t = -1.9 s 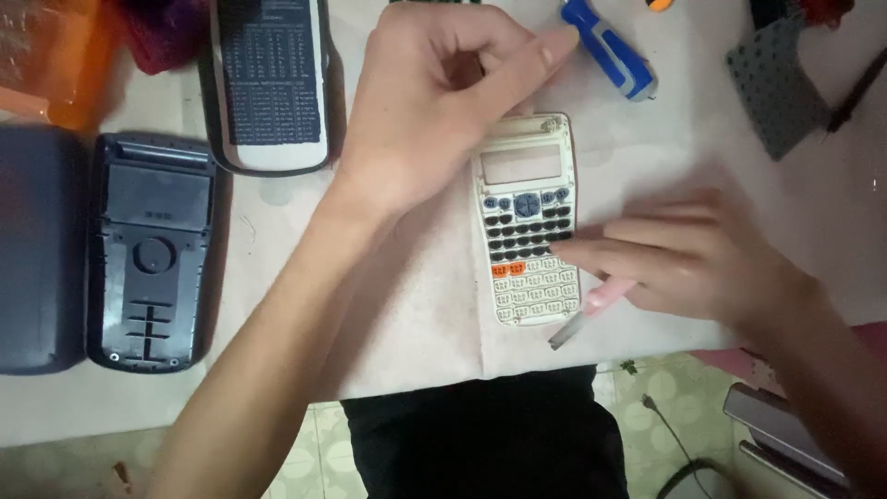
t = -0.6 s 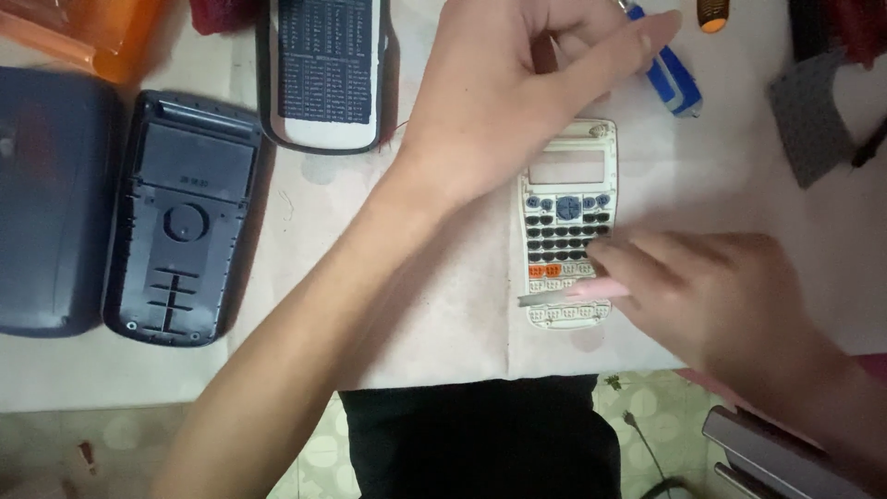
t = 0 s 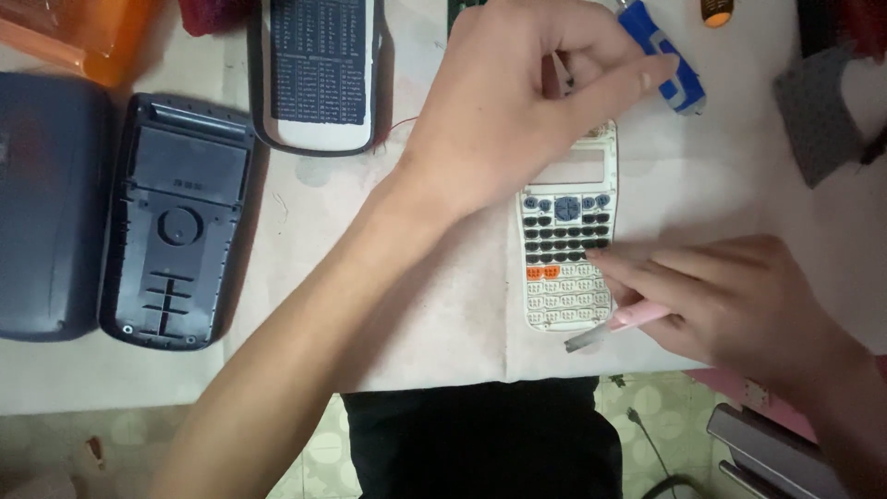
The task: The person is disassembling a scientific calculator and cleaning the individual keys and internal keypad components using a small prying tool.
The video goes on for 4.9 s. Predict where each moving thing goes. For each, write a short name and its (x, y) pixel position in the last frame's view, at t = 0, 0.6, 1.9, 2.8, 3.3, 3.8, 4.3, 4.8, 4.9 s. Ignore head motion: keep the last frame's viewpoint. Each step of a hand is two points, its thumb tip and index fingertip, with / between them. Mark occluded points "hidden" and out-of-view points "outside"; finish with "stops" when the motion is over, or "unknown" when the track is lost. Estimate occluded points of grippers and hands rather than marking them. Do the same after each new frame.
pink-handled metal prying tool: (628, 317) (612, 280) (586, 278) outside (697, 37) (695, 47) (744, 41) (733, 55) (746, 48)
small black calculator key: hidden hidden hidden (667, 35) (632, 74) (643, 73) (653, 94) (658, 110) (687, 78)
left hand: (672, 63)/(650, 103) (673, 50)/(671, 103) (669, 39)/(674, 90) (672, 124)/outside (660, 87)/(655, 38) (666, 78)/(674, 40) (679, 101)/(691, 43) (670, 118)/(684, 72) (676, 98)/(679, 53)
right hand: (617, 282)/(603, 263) (606, 277)/(601, 254) (605, 257)/(605, 252) (681, 43)/(649, 42) (632, 86)/(623, 94) (632, 78)/(629, 101) (652, 103)/(633, 108) (665, 111)/(658, 130) (712, 87)/(650, 115)

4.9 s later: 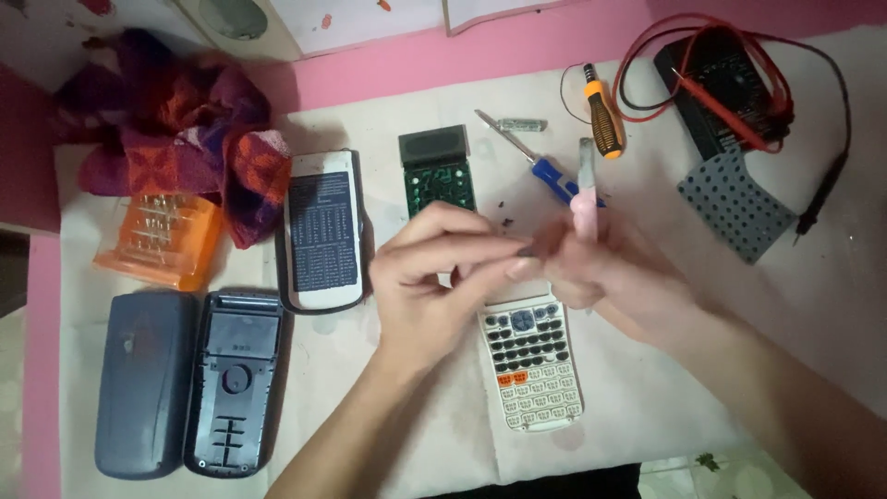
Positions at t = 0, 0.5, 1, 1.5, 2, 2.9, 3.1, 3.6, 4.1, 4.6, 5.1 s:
pink-handled metal prying tool: (585, 211) (531, 249) (518, 254) (521, 257) (580, 236) (608, 319) (604, 301) (584, 303) (621, 318) (615, 325) (609, 383)
small black calculator key: (528, 252) (506, 240) (490, 234) (494, 238) (458, 227) (538, 261) (539, 241) (526, 247) (534, 251) (541, 278) (550, 356)
left hand: (526, 264)/(516, 240) (503, 245)/(498, 230) (496, 241)/(485, 229) (504, 248)/(489, 229) (458, 223)/(467, 217) (525, 257)/(546, 248) (518, 251)/(535, 243) (522, 267)/(527, 249) (513, 260)/(532, 250) (481, 214)/(496, 212) (439, 195)/(459, 235)
right hand: (566, 242)/(539, 259) (543, 248)/(556, 305) (527, 259)/(546, 312) (535, 243)/(548, 313) (583, 237)/(543, 265) (584, 308)/(542, 237) (555, 226)/(549, 225) (550, 250)/(529, 232) (537, 254)/(551, 238) (556, 277)/(557, 280) (575, 350)/(556, 354)

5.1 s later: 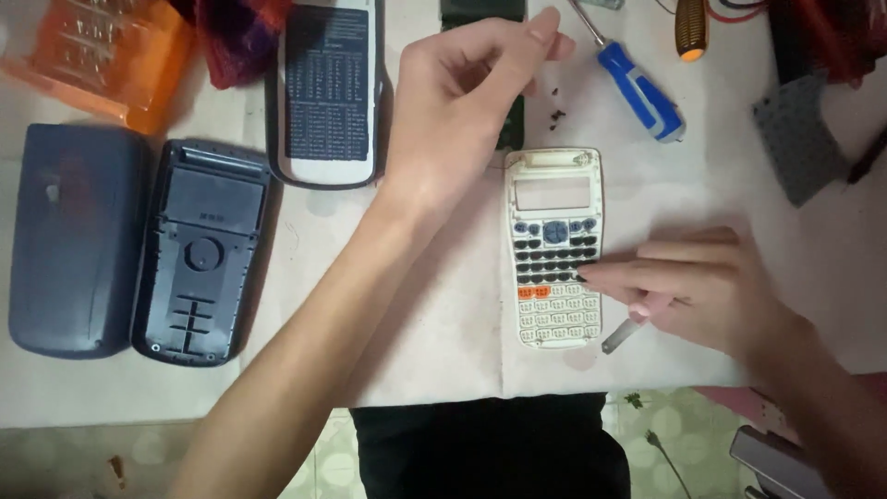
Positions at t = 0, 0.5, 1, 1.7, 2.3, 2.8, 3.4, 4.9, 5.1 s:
pink-handled metal prying tool: (644, 310) (650, 315) (637, 329) (593, 316) (591, 335) (589, 329) (586, 331) (581, 323) (580, 324)
left hand: (549, 21)/(545, 96) (549, 22)/(536, 101) (542, 40)/(536, 106) (542, 28)/(574, 61) (532, 21)/(569, 70) (528, 23)/(565, 75) (535, 31)/(566, 65) (531, 32)/(563, 77) (530, 31)/(550, 93)
right hand: (607, 275)/(592, 274) (604, 280)/(594, 278) (584, 299)/(586, 283) (603, 268)/(580, 279) (576, 276)/(564, 276) (567, 284)/(565, 272) (559, 329)/(564, 274) (561, 309)/(578, 271) (582, 298)/(578, 268)

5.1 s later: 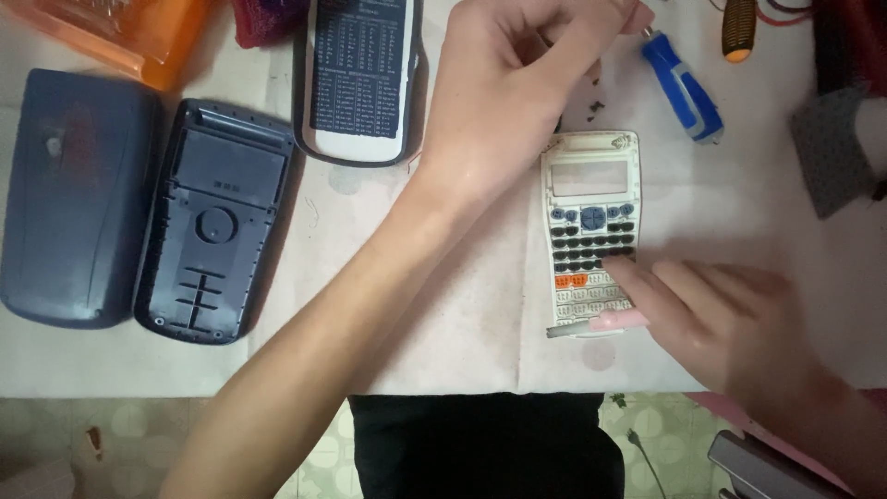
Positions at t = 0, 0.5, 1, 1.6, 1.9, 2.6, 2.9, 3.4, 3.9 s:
pink-handled metal prying tool: (610, 322) (614, 308) (632, 302) (626, 306) (835, 151) (730, 74) (695, 107) (640, 120) (630, 124)
small black calculator key: hidden hidden (601, 268) (601, 266) (706, 190) (673, 102) (668, 57) (643, 76) (610, 53)
left hand: outside/(626, 72) outside/(634, 62) outside/(648, 36) outside/(652, 40) (692, 55)/(713, 23) (709, 103)/(722, 48) (669, 81)/(670, 33) (646, 99)/(642, 68) (606, 57)/(614, 50)
right hand: (615, 295)/(611, 263) (598, 304)/(634, 290) (616, 287)/(618, 267) (625, 278)/(616, 278) (724, 191)/(706, 176) (660, 115)/(647, 115) (729, 96)/(654, 177) (652, 125)/(635, 195) (658, 124)/(631, 209)

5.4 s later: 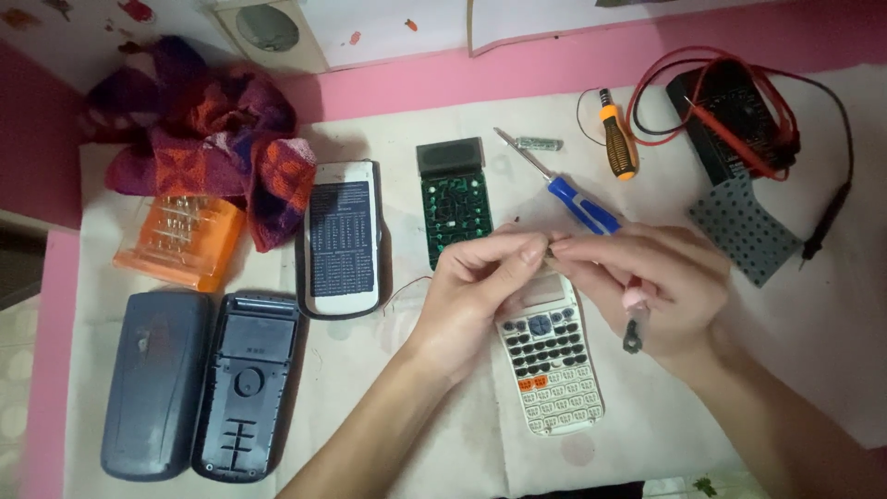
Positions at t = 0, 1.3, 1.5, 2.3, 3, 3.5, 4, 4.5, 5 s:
pink-handled metal prying tool: (635, 298) (599, 356) (601, 355) (610, 403) (603, 413) (574, 380) (558, 383) (562, 383) (614, 346)
small black calculator key: (550, 247) (559, 360) (558, 361) (548, 363) (548, 363) hidden hidden hidden hidden
left hand: (539, 251)/(559, 247) (469, 207)/(514, 218) (465, 207)/(512, 220) (463, 206)/(510, 213) (463, 209)/(506, 224) (465, 206)/(511, 218) (463, 207)/(509, 216) (464, 204)/(503, 222) (470, 206)/(512, 210)
right hand: (576, 261)/(562, 243) (579, 365)/(568, 357) (581, 364)/(563, 354) (577, 405)/(568, 380) (572, 394)/(556, 360) (556, 361)/(548, 370) (547, 363)/(553, 370) (552, 372)/(558, 365) (621, 355)/(577, 349)

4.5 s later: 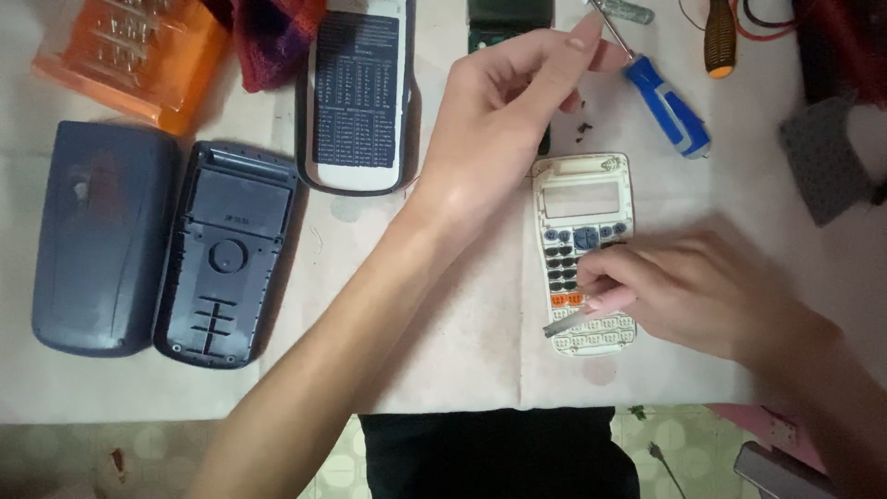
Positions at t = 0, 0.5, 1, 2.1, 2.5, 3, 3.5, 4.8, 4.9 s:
pink-handled metal prying tool: (601, 305) (663, 273) (780, 52) (709, 91) (694, 100) (639, 138) (642, 152) (626, 163) (676, 150)
small black calculator key: hidden hidden (740, 115) (652, 92) (626, 84) (634, 87) (635, 100) (600, 94) (593, 72)
left hand: (591, 33)/(621, 81) (596, 40)/(631, 69) (678, 156)/(694, 62) (658, 106)/(668, 72) (636, 109)/(643, 62) (644, 117)/(640, 69) (645, 140)/(638, 75) (602, 107)/(591, 81) (590, 79)/(588, 63)
right hand: (591, 293)/(600, 285) (666, 283)/(620, 272) (736, 99)/(728, 113) (728, 69)/(653, 119) (708, 92)/(692, 163) (658, 138)/(643, 182) (662, 152)/(639, 182) (644, 170)/(633, 193) (682, 145)/(653, 177)

